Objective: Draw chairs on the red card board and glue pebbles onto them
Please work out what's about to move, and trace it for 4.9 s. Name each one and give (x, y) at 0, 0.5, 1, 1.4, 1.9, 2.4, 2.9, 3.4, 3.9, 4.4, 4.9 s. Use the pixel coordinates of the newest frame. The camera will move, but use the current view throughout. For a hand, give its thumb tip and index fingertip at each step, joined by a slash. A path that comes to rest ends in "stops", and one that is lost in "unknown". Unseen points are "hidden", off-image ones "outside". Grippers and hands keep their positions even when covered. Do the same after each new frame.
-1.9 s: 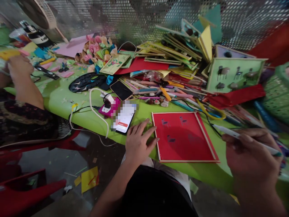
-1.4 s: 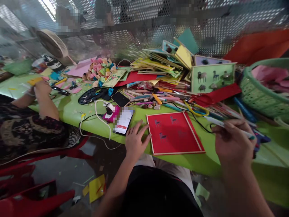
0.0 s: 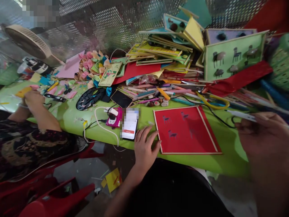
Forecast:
white marker with green end: (247, 117) (248, 121) (229, 132) (225, 139) (225, 138) (224, 139) (223, 141) stops
left hand: (158, 140)/(159, 132) (165, 146)/(162, 132) (161, 143)/(159, 132) (158, 140)/(159, 131) stops
right hand: (255, 122)/(260, 121) (244, 121)/(244, 118) (225, 131)/(221, 128) (215, 136)/(220, 138) (214, 134)/(219, 138) (213, 134)/(219, 139) (212, 136)/(217, 140) stops

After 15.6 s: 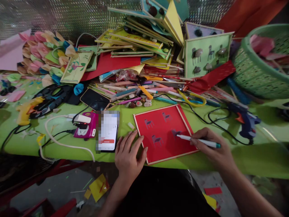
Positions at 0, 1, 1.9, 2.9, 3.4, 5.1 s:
white marker with green end: (199, 140) (203, 140) (200, 139) (200, 139) (201, 139) (209, 134)
right hand: (191, 139)/(194, 140) (194, 137)/(198, 140) (192, 137)/(195, 138) (191, 137)/(195, 138) (193, 137)/(197, 139) (202, 131)/(202, 131)

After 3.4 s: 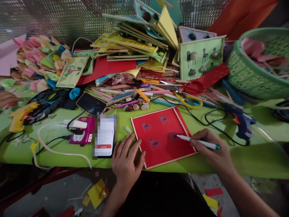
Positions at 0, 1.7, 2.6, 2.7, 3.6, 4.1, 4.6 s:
white marker with green end: (199, 142) (206, 136) (197, 132) (197, 134) (207, 135) (193, 137) (193, 138)
right hand: (190, 140)/(194, 141) (199, 133)/(200, 133) (190, 130)/(191, 131) (190, 131)/(191, 132) (201, 132)/(204, 133) (186, 135)/(189, 137) (184, 137)/(188, 139)

